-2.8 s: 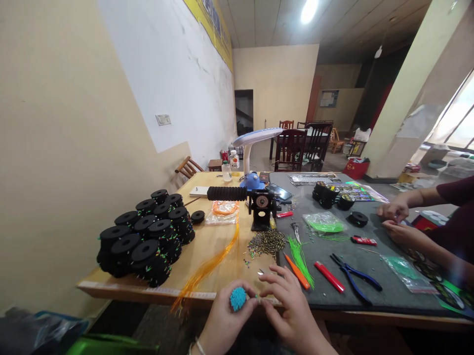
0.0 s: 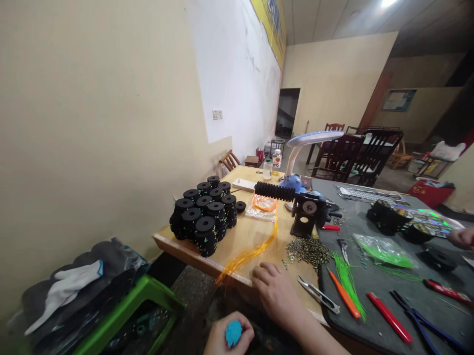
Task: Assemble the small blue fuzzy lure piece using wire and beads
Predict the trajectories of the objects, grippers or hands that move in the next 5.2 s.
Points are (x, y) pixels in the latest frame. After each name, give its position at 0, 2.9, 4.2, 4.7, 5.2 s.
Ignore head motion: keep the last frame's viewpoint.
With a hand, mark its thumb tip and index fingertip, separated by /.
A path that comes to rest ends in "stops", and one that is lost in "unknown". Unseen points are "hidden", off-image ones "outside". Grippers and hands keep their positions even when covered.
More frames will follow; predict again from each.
blue fuzzy bead bundle: (233, 333) (325, 336) (319, 344) (311, 327) (306, 329)
red lighter: (390, 317) (390, 317) (385, 312) (377, 339) outside
thin line with green sleeve: hidden (353, 336) outside hidden hidden
left hand: (252, 328)/(247, 337) outside outside (346, 340)/(326, 331) (339, 331)/(329, 342)
right hand: (254, 286)/(252, 282) outside/(362, 354) (388, 317)/(381, 311) (374, 329)/(363, 337) (358, 342)/outside

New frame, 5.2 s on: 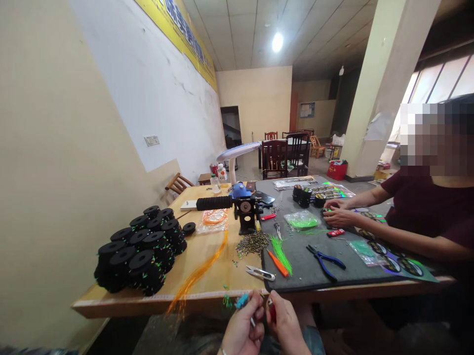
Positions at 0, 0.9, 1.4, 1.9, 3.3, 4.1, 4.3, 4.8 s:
red lighter: (272, 311) (270, 311) (269, 311) (271, 309) (295, 259) (302, 262) stops
right hand: (273, 288)/(269, 321) (269, 287)/(268, 319) (269, 287)/(267, 318) (271, 285)/(268, 316) (295, 260)/(293, 257) (269, 287)/(270, 305) (264, 298)/(269, 312) (265, 302)/(270, 312)

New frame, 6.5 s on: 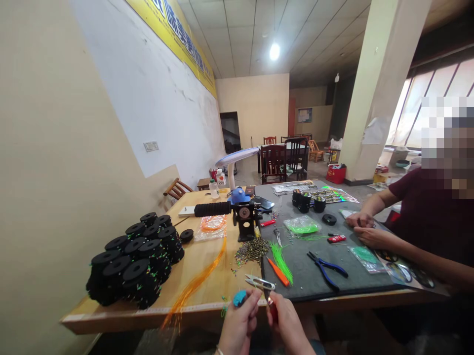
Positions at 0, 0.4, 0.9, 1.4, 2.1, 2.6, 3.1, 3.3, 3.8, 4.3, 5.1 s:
blue fuzzy bead bundle: (239, 298) (240, 297) (240, 299) (242, 300) (242, 302) (241, 304) (240, 305) (229, 312) outside (198, 335) (198, 303)
red lighter: (273, 312) (274, 309) (271, 314) (284, 292) (308, 270) stops
thin line with green sleeve: (253, 283) (254, 282) (255, 284) (256, 287) hidden hidden hidden hidden (169, 338) (210, 317) (222, 308)
left hand: (259, 290)/(256, 297) (260, 291)/(255, 298) (259, 291)/(256, 298) (259, 294)/(255, 302) (261, 295)/(256, 303) (263, 296)/(260, 304) (261, 298)/(258, 307) (247, 303)/(244, 314) (196, 342)/(194, 353) (222, 323)/(222, 333) (219, 296)/(218, 308)
right hand: (271, 285)/(269, 320) (271, 283)/(270, 319) (268, 286)/(266, 323) (282, 279)/(280, 307) (277, 287)/(277, 298) (261, 300)/(265, 313) (262, 311)/(266, 320) (262, 309)/(266, 320) (250, 332)/(257, 345) (255, 326)/(258, 338) (240, 275)/(242, 288)

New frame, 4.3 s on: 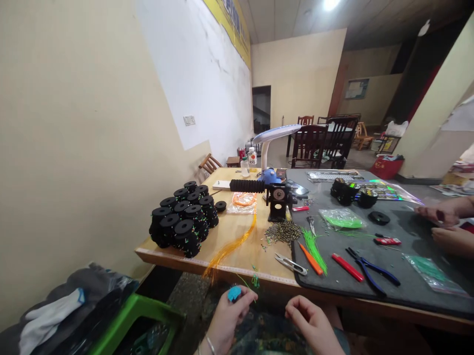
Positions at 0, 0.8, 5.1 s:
blue fuzzy bead bundle: (234, 294) (236, 269) (254, 266)
thin line with green sleeve: (244, 282) (257, 280) hidden
left hand: (255, 292)/(254, 299) (257, 269)/(254, 278) (276, 270)/(272, 271)
right hand: (285, 303)/(287, 313) (275, 255)/(275, 266) (283, 271)/(280, 282)

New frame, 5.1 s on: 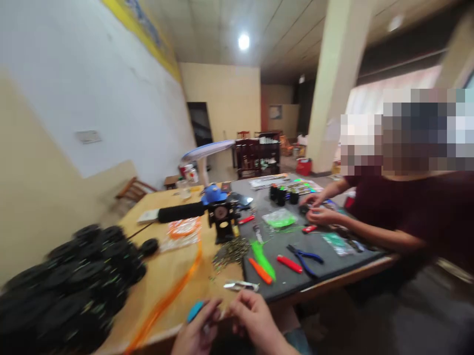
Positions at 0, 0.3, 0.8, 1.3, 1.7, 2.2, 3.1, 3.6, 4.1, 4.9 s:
blue fuzzy bead bundle: (195, 312) (200, 305) (200, 306) (200, 308) (200, 307) (200, 308) (199, 309) (200, 309) (196, 300) (195, 295)
left hand: (221, 303)/(219, 305) (221, 292)/(222, 299) (220, 294)/(221, 302) (220, 294)/(222, 302) (220, 295)/(221, 303) (218, 295)/(222, 301) (220, 296)/(220, 302) (219, 297)/(219, 306) (217, 291)/(215, 293) (216, 286)/(213, 287)
right hand: (227, 301)/(229, 314) (220, 306)/(224, 323) (218, 306)/(224, 321) (219, 305)/(224, 321) (219, 305)/(223, 321) (218, 305)/(223, 321) (218, 303)/(224, 319) (220, 301)/(224, 318) (216, 296)/(217, 306) (211, 297)/(218, 301)

